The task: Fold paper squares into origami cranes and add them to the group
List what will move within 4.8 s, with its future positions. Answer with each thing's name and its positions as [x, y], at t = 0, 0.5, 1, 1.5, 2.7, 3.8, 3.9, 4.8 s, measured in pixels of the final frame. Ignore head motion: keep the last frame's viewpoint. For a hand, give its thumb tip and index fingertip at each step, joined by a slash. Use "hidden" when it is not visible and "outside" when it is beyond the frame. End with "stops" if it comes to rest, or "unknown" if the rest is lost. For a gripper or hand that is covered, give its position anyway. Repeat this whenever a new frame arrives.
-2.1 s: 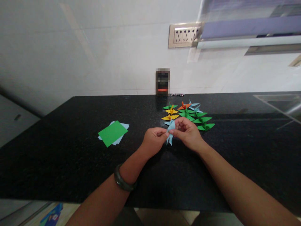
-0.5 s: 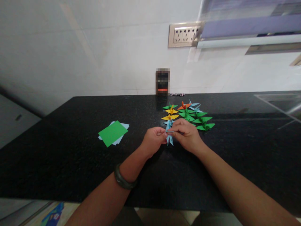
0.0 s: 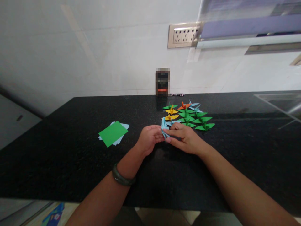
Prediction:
light blue origami crane: [164, 129] [166, 130] [166, 132] [170, 134] [169, 130] [171, 136] [171, 135] [167, 132]
left hand: [163, 129]/[165, 130] [167, 128]/[166, 130] [166, 129]/[165, 132] [173, 133]/[170, 135] [171, 131]/[170, 129] [169, 132]/[166, 130] [168, 129]/[168, 129] [170, 134]/[171, 135]
right hand: [168, 140]/[162, 133] [167, 130]/[169, 131] [169, 131]/[173, 138] [166, 132]/[171, 134] [168, 137]/[166, 131] [172, 132]/[171, 131] [172, 131]/[172, 131] [168, 129]/[171, 131]

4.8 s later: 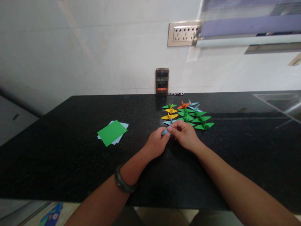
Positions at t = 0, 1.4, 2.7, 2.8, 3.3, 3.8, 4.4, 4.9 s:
left hand: [169, 134]/[170, 134] [162, 124]/[161, 128] [166, 131]/[167, 130] [164, 131]/[166, 130] [163, 131]/[167, 131] [166, 133]/[170, 132] [164, 133]/[171, 134] [165, 131]/[168, 133]
right hand: [167, 129]/[170, 130] [166, 134]/[162, 137] [171, 130]/[170, 131] [171, 130]/[169, 125] [170, 131]/[165, 126] [173, 129]/[167, 127] [174, 130]/[167, 127] [171, 130]/[171, 131]

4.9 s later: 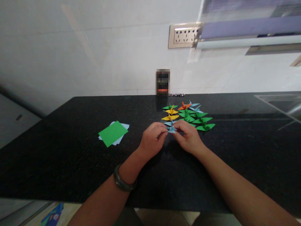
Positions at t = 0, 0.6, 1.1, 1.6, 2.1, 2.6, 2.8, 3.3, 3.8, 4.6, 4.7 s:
light blue origami crane: [171, 129] [168, 128] [167, 131] [168, 132] [168, 136] [167, 137] [167, 138] [168, 134] [166, 133] [172, 129] [172, 130]
left hand: [166, 132]/[169, 133] [170, 131]/[167, 125] [171, 131]/[168, 135] [172, 132]/[170, 135] [170, 131]/[168, 137] [169, 129]/[168, 136] [170, 130]/[169, 137] [173, 134]/[170, 139] [171, 133]/[168, 138] [172, 134]/[171, 134] [173, 134]/[172, 134]
right hand: [172, 131]/[172, 132] [168, 132]/[173, 134] [167, 136]/[172, 136] [171, 133]/[172, 128] [170, 136]/[172, 134] [169, 137]/[172, 135] [168, 137]/[171, 136] [170, 132]/[171, 135] stops

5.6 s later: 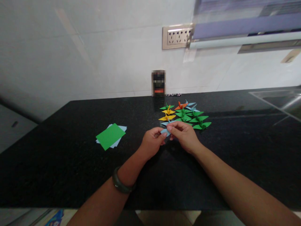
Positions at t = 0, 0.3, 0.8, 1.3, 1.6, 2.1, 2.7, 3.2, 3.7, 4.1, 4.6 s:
left hand: [168, 133]/[168, 135] [168, 134]/[166, 137] [161, 126]/[163, 135] [163, 128]/[161, 128] [163, 127]/[166, 132] [160, 129]/[162, 131] [166, 130]/[166, 131] [167, 133]/[164, 134] [166, 132]/[166, 136] [168, 133]/[168, 136] [168, 132]/[167, 133]
right hand: [167, 129]/[167, 128] [168, 126]/[171, 137] [168, 129]/[166, 135] [165, 132]/[166, 134] [167, 130]/[167, 133] [170, 131]/[171, 133] [169, 131]/[167, 129] [171, 127]/[170, 127] [168, 131]/[168, 129] [169, 133]/[168, 133] [168, 134]/[168, 136]

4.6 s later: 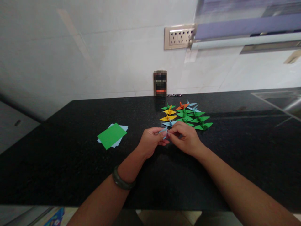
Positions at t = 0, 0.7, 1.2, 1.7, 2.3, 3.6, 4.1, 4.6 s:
light blue origami crane: [165, 132] [162, 130] [159, 129] [166, 133] [167, 132] [167, 133] [169, 138] [167, 126]
left hand: [169, 132]/[168, 133] [168, 131]/[165, 133] [166, 130]/[164, 134] [166, 129]/[165, 126] [167, 131]/[161, 129] [168, 133]/[165, 137] [168, 137]/[169, 142] [162, 128]/[162, 132]
right hand: [170, 134]/[170, 136] [167, 135]/[167, 140] [172, 129]/[172, 134] [168, 128]/[170, 134] [170, 133]/[170, 135] [169, 133]/[171, 136] [170, 137]/[170, 141] [171, 126]/[171, 130]

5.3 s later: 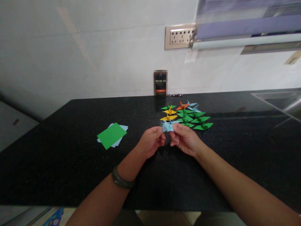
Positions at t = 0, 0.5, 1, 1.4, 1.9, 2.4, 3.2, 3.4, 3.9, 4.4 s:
light blue origami crane: [168, 127] [167, 128] [170, 130] [169, 135] [169, 133] [170, 130] [155, 117] [157, 114] [175, 129] [173, 129]
left hand: [165, 129]/[163, 135] [164, 128]/[162, 134] [167, 130]/[167, 134] [169, 135]/[168, 136] [169, 135]/[168, 136] [167, 137]/[169, 134] [149, 119]/[149, 119] [153, 117]/[153, 117] [172, 129]/[169, 129] [156, 132]/[154, 134]
right hand: [173, 127]/[174, 132] [170, 129]/[172, 134] [172, 128]/[175, 133] [171, 133]/[173, 139] [170, 130]/[172, 137] [173, 130]/[173, 135] [196, 109]/[195, 118] stops

